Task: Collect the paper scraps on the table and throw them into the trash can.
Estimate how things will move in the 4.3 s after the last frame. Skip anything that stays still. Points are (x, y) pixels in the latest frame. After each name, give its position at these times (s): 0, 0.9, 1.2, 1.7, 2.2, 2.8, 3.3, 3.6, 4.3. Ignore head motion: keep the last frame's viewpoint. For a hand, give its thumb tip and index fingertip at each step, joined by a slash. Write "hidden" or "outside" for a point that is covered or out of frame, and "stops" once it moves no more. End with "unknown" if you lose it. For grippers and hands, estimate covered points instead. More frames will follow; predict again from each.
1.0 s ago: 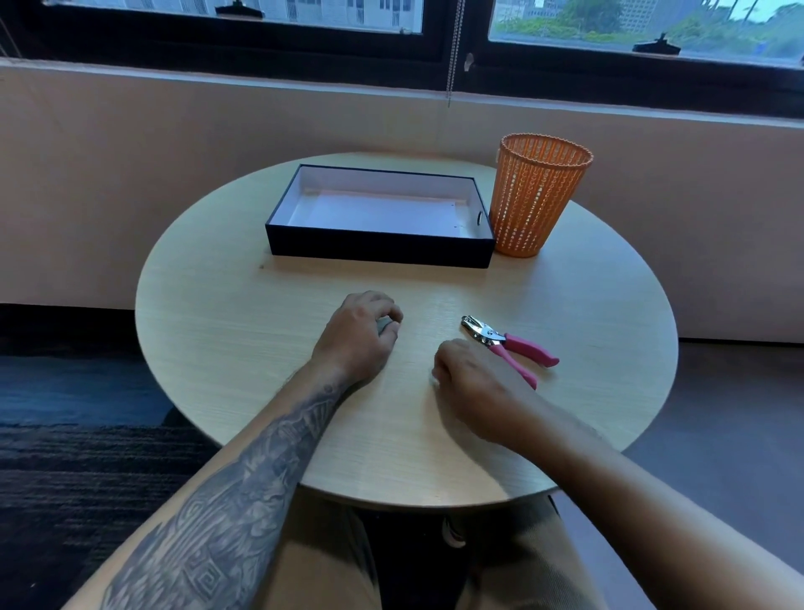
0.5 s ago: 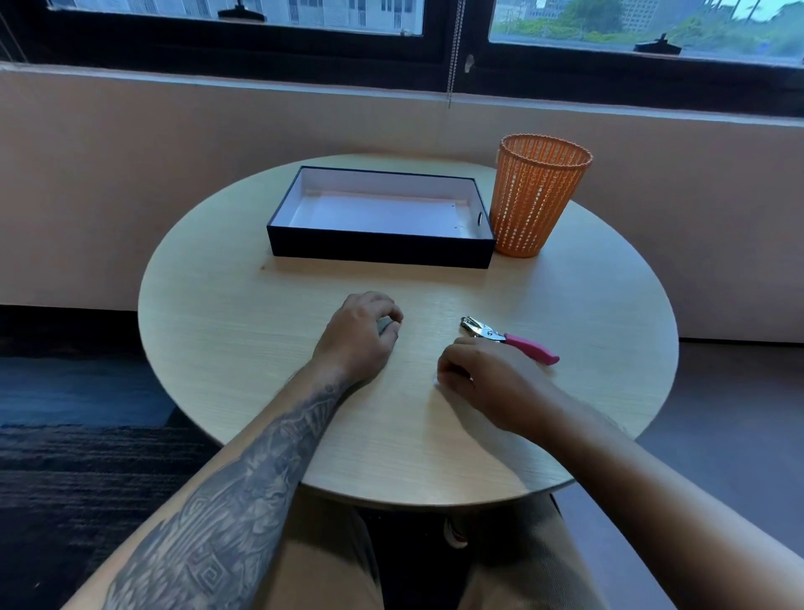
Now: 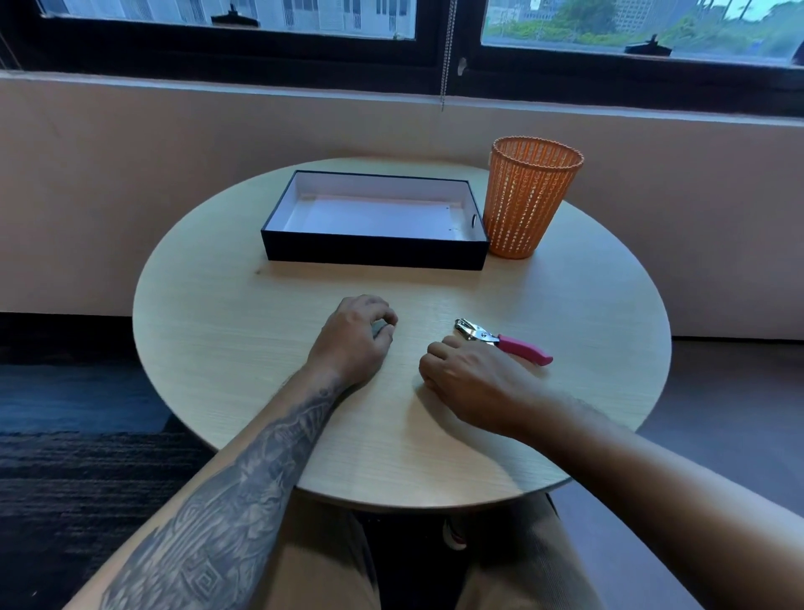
left hand: (389, 326)/(395, 324) (474, 190)/(481, 191) (520, 154)/(525, 148) (525, 157)/(531, 160) (517, 170)/(527, 152) (427, 296)/(434, 295) (420, 316)/(425, 314) (420, 318)/(424, 316) (421, 309)/(427, 304)
right hand: (429, 374)/(436, 381) (538, 171)/(537, 183) (547, 134)/(546, 142) (547, 149)/(541, 159) (542, 152)/(537, 149) (452, 318)/(445, 317) (455, 377)/(432, 387) (454, 371)/(432, 378) (467, 331)/(469, 332)

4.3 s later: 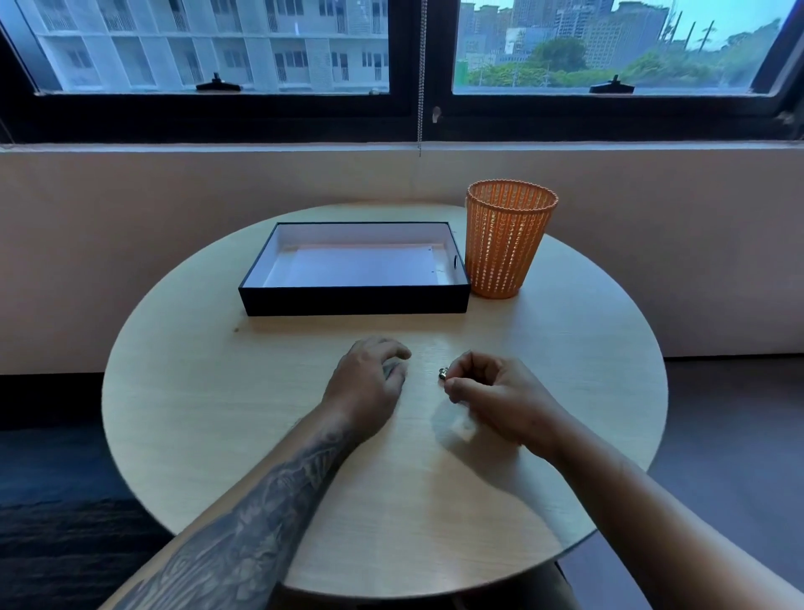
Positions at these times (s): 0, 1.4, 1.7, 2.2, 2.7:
left hand: (402, 361)/(409, 355) (422, 362)/(427, 361) (424, 360)/(429, 359) (458, 265)/(466, 259) (493, 209)/(503, 201)
right hand: (448, 386)/(449, 388) (460, 410)/(453, 399) (459, 400)/(457, 396) (507, 280)/(507, 281) (519, 194)/(517, 197)

